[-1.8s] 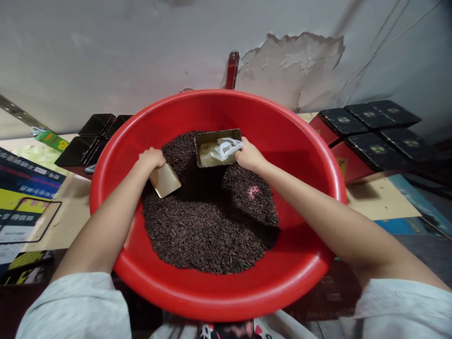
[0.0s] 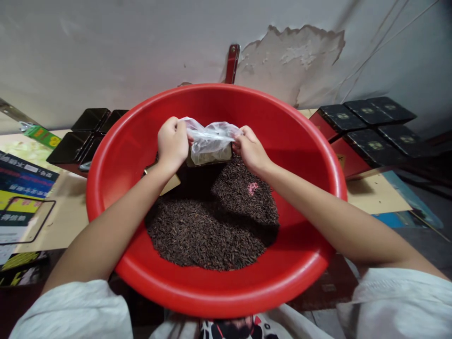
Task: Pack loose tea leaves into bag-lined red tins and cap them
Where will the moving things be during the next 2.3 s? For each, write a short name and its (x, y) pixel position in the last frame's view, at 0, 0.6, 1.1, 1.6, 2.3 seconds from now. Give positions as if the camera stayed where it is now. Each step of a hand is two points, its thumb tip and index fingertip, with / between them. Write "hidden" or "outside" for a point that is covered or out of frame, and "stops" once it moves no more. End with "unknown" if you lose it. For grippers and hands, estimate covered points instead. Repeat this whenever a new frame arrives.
translucent plastic liner bag: (210, 138) (211, 153) (221, 143) (217, 150) (210, 145)
left hand: (180, 123)/(189, 130) (201, 153)/(194, 159) (205, 135)/(203, 139) (191, 149)/(196, 141) (181, 138)/(185, 134)
right hand: (233, 134)/(237, 137) (216, 159)/(219, 147) (235, 128)/(235, 144) (233, 133)/(229, 140) (227, 137)/(233, 139)

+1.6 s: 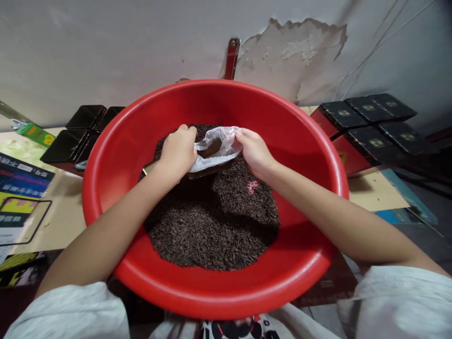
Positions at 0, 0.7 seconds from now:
left hand: (190, 147)/(195, 139) (180, 136)/(183, 131)

